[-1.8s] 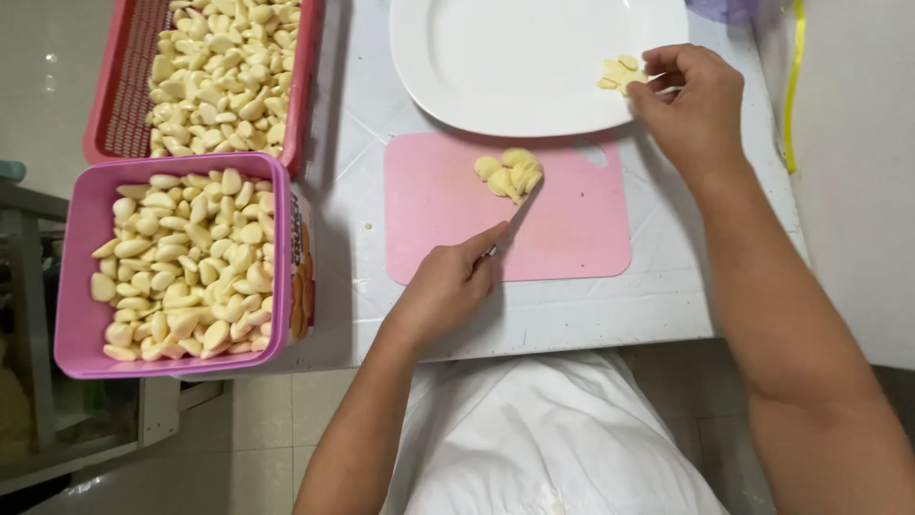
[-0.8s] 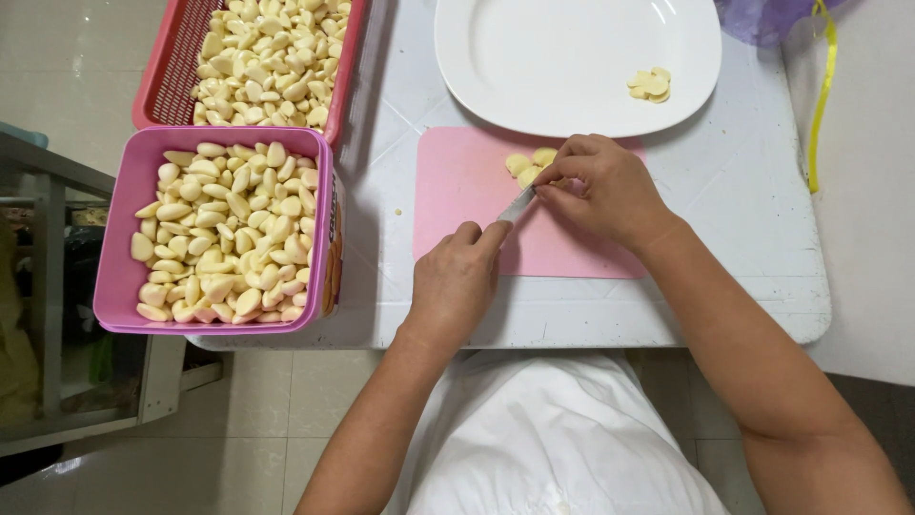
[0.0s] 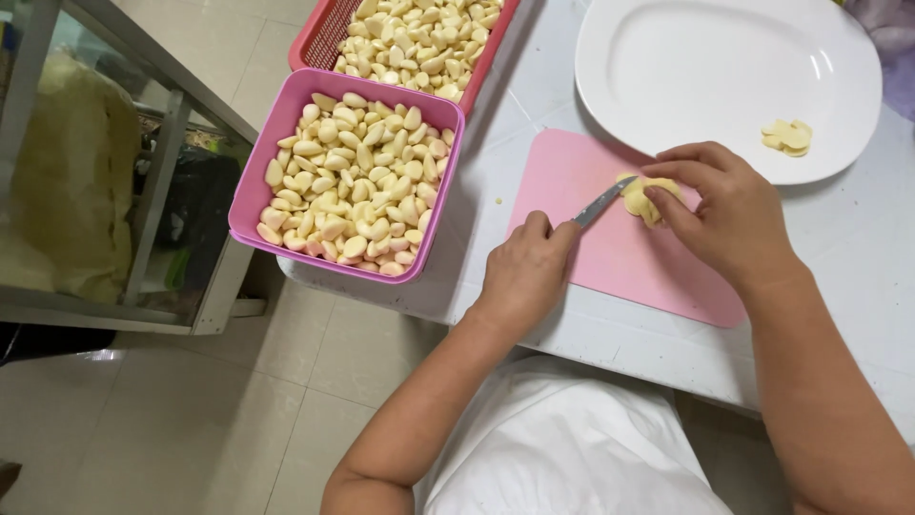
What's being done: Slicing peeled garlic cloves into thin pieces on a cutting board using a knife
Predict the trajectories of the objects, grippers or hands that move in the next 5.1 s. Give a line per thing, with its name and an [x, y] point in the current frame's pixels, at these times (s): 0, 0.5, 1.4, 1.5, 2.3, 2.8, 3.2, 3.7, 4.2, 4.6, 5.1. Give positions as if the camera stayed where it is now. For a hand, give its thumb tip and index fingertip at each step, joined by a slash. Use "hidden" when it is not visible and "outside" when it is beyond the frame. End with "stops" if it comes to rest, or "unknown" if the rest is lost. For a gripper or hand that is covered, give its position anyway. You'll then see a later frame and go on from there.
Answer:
small knife with dark green handle: [583, 219] [599, 206] [572, 238] stops
left hand: [553, 253]/[566, 236] [574, 300]/[573, 279] [316, 177]/[320, 174] [319, 190]/[319, 190] [270, 161]/[270, 144] [268, 165]/[267, 136] [265, 167]/[267, 132] [267, 169]/[270, 134] [256, 168]/[263, 130] [233, 164]/[222, 122] [249, 168]/[230, 126]
right hand: [653, 191]/[647, 175] [418, 185]/[400, 162] [367, 134]/[352, 121] [379, 139]/[348, 107] [358, 96]/[307, 92] [327, 154]/[313, 123] [327, 241]/[308, 213] [404, 159]/[384, 141] [405, 150]/[399, 142] [381, 172]/[351, 147] [319, 138]/[299, 117]

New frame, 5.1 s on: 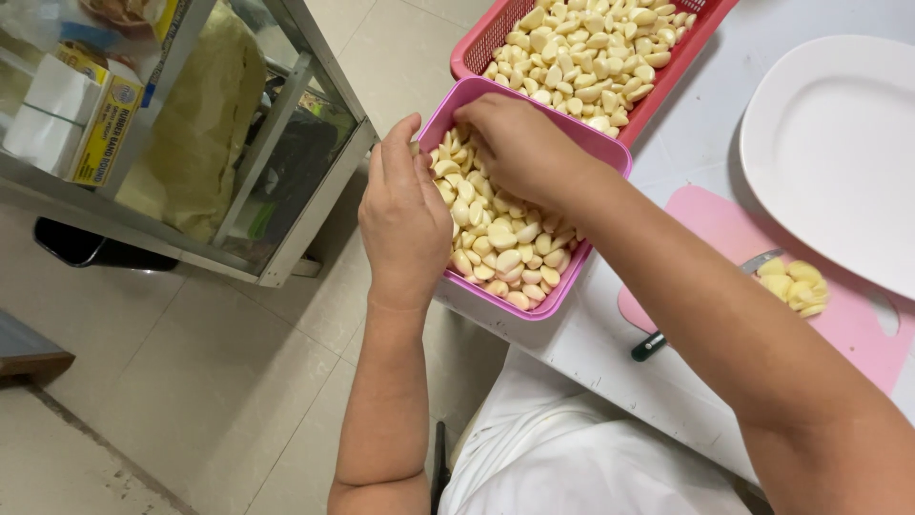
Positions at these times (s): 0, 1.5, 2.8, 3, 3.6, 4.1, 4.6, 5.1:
small knife with dark green handle: [703, 303] [703, 303] [703, 303] [711, 296] [694, 281] [742, 322] [781, 358] [797, 347]
peeled garlic clove: hidden hidden hidden hidden [743, 351] [795, 348] [831, 339] [834, 332]
left hand: [418, 164]/[415, 121] [605, 169]/[625, 139] [706, 297]/[710, 273] [672, 341]/[686, 304] [643, 316]/[667, 290] [699, 359]/[724, 327] [738, 384]/[763, 357] [748, 373]/[779, 347]
right hand: [473, 142]/[456, 116] [644, 138]/[582, 142] [726, 279]/[705, 260] [719, 308]/[714, 289] [720, 353]/[761, 309] [782, 353]/[798, 339] [824, 350]/[842, 326] [829, 339]/[850, 330]

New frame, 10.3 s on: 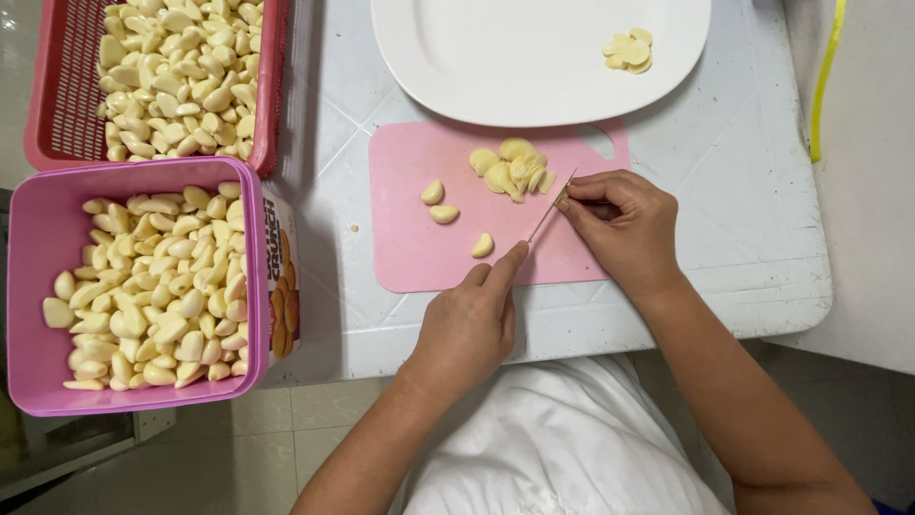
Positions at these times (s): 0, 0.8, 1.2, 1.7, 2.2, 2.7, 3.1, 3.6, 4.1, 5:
small knife with dark green handle: [532, 237] [548, 214] [536, 231] [532, 233] [532, 235] [545, 220] [540, 229] stops
left hand: [501, 293]/[521, 248] [518, 273]/[538, 225] [503, 295]/[524, 241] [502, 289]/[524, 241] [500, 291]/[523, 244] [517, 279]/[535, 230] [512, 290]/[530, 238] [506, 291]/[526, 241] stops

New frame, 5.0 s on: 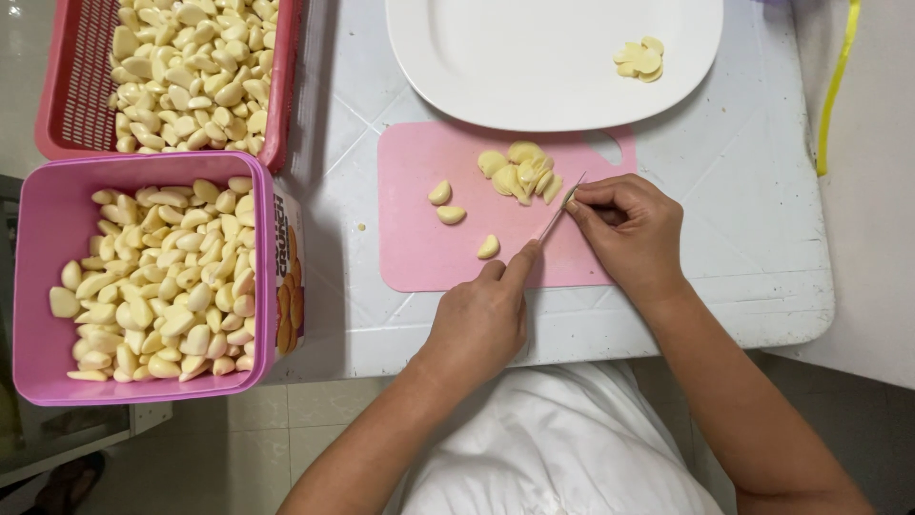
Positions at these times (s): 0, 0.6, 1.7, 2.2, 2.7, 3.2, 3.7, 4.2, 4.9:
small knife with dark green handle: [542, 239] [530, 247] [541, 241] [553, 223] [539, 232] [526, 253] [454, 220] [472, 222] [524, 241]
peeled garlic clove: [572, 199] [569, 199] [570, 200] [570, 199] [569, 201] [640, 110] hidden hidden hidden
peeled garlic clove: [489, 248] [489, 248] [489, 248] [489, 248] [489, 248] [489, 248] [489, 248] [527, 231] [577, 209]
left hand: [510, 296]/[530, 249] [500, 293]/[519, 253] [507, 297]/[530, 251] [522, 281]/[540, 235] [507, 283]/[528, 239] [497, 278]/[518, 254] [447, 260]/[450, 214] [459, 269]/[464, 221] [500, 287]/[517, 244]
right hand: [571, 200]/[580, 193] [571, 201]/[580, 193] [571, 202]/[581, 194] [571, 201]/[580, 195] [560, 210]/[574, 190] [621, 122]/[647, 97] [595, 119]/[597, 90] [526, 239]/[515, 223] [580, 218]/[582, 192]

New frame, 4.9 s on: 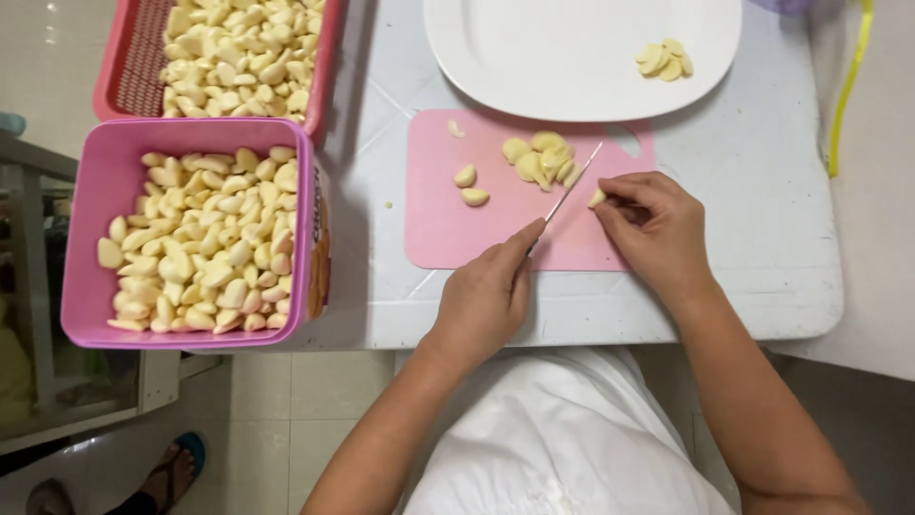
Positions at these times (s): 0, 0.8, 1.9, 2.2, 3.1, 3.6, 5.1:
small knife with dark green handle: [546, 222] [561, 230] [580, 206] [563, 228] [560, 232] [569, 221] [556, 236]
left hand: [521, 266]/[539, 225] [528, 279]/[551, 236] [548, 255]/[570, 214] [528, 282]/[550, 237] [526, 281]/[550, 240] [535, 274]/[558, 231] [524, 287]/[546, 245]

